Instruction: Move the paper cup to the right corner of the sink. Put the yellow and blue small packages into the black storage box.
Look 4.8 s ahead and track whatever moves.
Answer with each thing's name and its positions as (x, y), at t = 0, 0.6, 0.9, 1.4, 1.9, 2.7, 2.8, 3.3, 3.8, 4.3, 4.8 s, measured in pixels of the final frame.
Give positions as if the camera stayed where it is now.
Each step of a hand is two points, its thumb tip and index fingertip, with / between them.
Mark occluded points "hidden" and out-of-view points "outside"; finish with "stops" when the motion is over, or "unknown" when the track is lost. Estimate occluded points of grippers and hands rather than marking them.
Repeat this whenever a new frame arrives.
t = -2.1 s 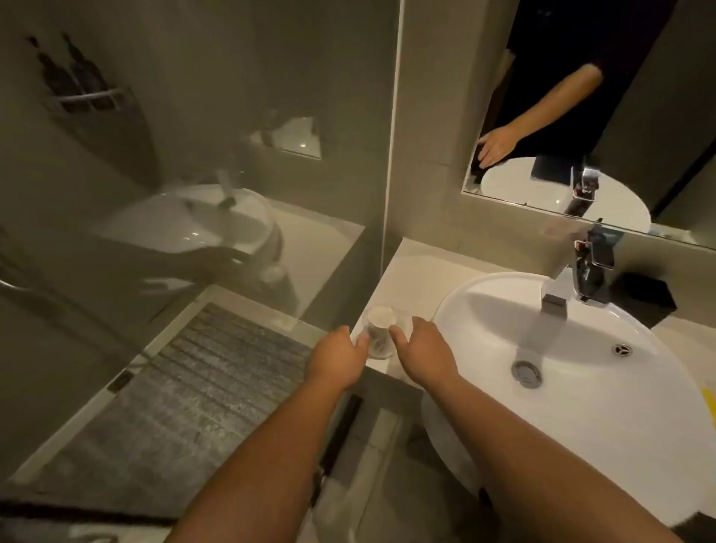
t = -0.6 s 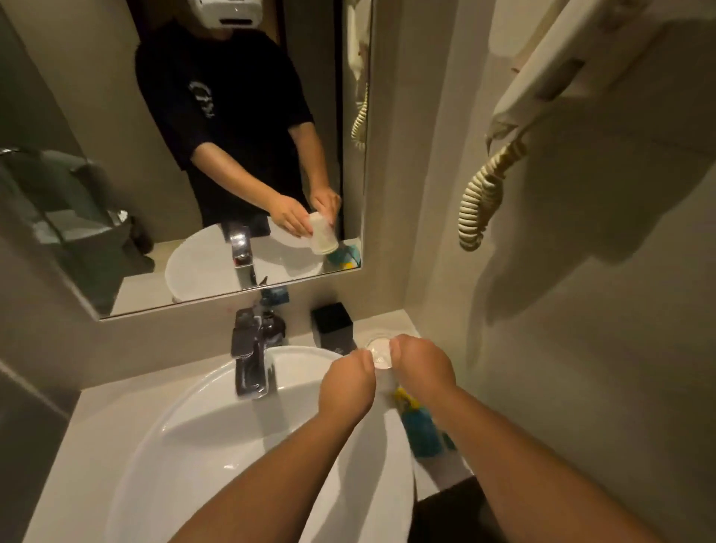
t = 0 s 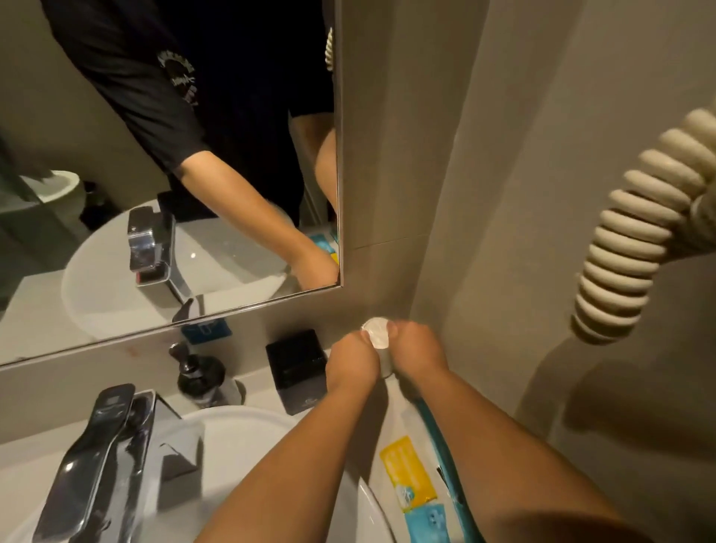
small yellow packet: (407, 472) (407, 472) (407, 472) (417, 466) (376, 424) (283, 350) (279, 333) (287, 342) (293, 349) (284, 354) (284, 354)
small blue packet: (427, 524) (427, 524) (427, 524) (433, 540) (391, 451) (306, 374) (301, 354) (296, 364) stops
left hand: (360, 329)/(365, 343) (375, 394)/(374, 402) (391, 476)/(387, 463) (403, 453)/(399, 439) (362, 413)/(379, 424) (281, 353)/(280, 351) (277, 334)/(276, 334) (277, 343)/(272, 347) (278, 347)/(274, 347) (271, 378)/(271, 370) (420, 488)/(403, 486)
right hand: (394, 320)/(394, 334) (413, 367)/(418, 364) outside/(440, 533) outside (402, 463)/(402, 467) (312, 358)/(309, 355) (305, 338)/(303, 332) (299, 345)/(302, 345) (297, 341)/(306, 330) (342, 335)/(339, 341) outside/(461, 515)

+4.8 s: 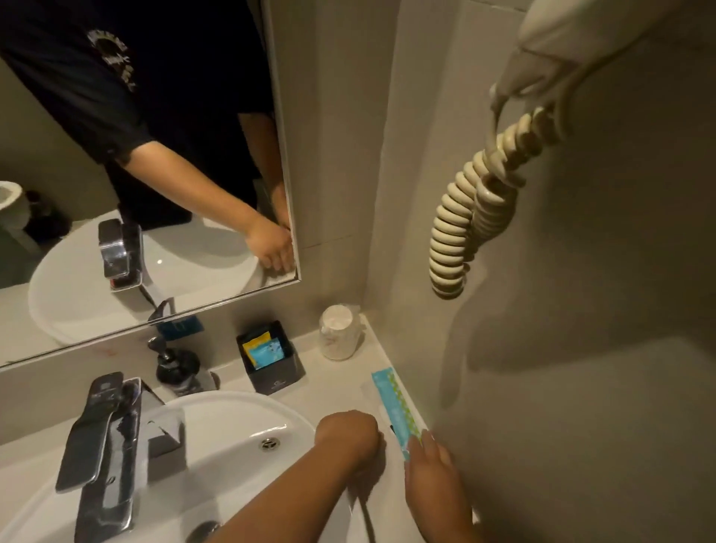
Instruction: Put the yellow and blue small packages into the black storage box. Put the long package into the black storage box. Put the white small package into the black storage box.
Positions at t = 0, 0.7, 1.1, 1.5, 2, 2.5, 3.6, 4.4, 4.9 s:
long blue patterned package: (398, 414) (391, 429) (275, 325) (254, 315) (257, 326) (242, 307) stops
white package with black label: (390, 429) (390, 429) hidden hidden hidden hidden (306, 336) (259, 325) (260, 330)
left hand: (375, 441)/(362, 443) (371, 376)/(369, 383) (261, 303)/(271, 304) (241, 307)/(248, 307) (251, 326)/(254, 323) (301, 417)/(294, 406) (290, 338)/(305, 342) (244, 337)/(252, 342) (248, 346)/(253, 349)
right hand: (404, 510)/(411, 461) (387, 445)/(385, 434) (287, 329)/(288, 333) (266, 319)/(268, 325) (272, 332)/(274, 330) (395, 437)/(397, 440) (305, 354)/(318, 365) (262, 340)/(271, 352) (275, 343)/(278, 349)

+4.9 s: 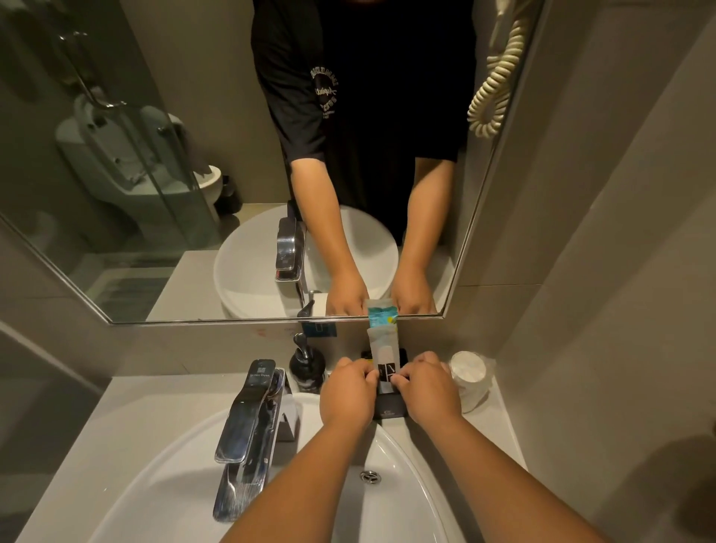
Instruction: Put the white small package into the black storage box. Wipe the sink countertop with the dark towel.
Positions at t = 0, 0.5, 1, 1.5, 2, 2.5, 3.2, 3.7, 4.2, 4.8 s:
dark navy towel: hidden hidden outside outside outside outside (148, 470) (179, 380) (164, 471) outside
left hand: (371, 365)/(374, 370) (373, 389)/(365, 377) outside/(309, 539) outside outside unknown
right hand: (396, 371)/(397, 377) (412, 374)/(419, 359) outside/(377, 537) outside outside unknown

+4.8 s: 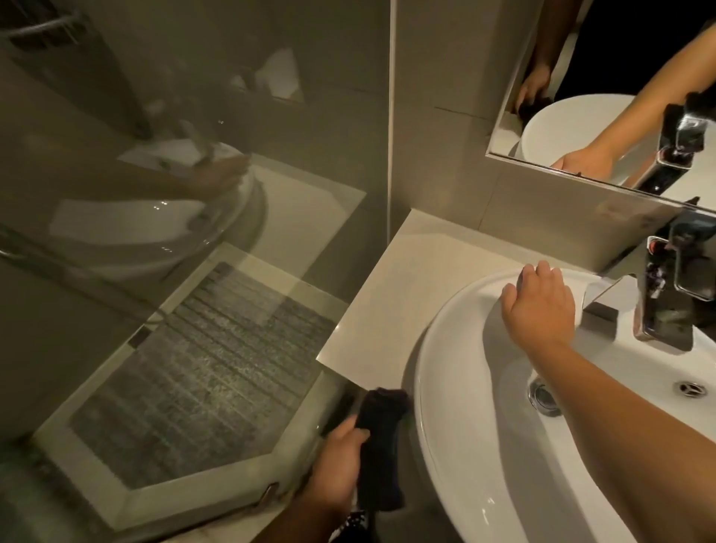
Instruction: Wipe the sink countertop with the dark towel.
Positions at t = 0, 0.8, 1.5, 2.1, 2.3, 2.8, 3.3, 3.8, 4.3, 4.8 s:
dark navy towel: (381, 448) (475, 268) (372, 377) (369, 424) (424, 393) (540, 481) outside outside (503, 496) (504, 507)
left hand: (370, 433)/(386, 417) (465, 259)/(494, 248) (376, 393)/(400, 372) (357, 441)/(388, 437) (425, 460)/(454, 431) outside/(512, 532) outside outside (517, 512)/(519, 484) outside
right hand: (516, 287)/(530, 289) (514, 287)/(529, 277) (512, 290)/(526, 286) (471, 424)/(458, 456) (494, 415)/(438, 453) outside outside outside outside outside

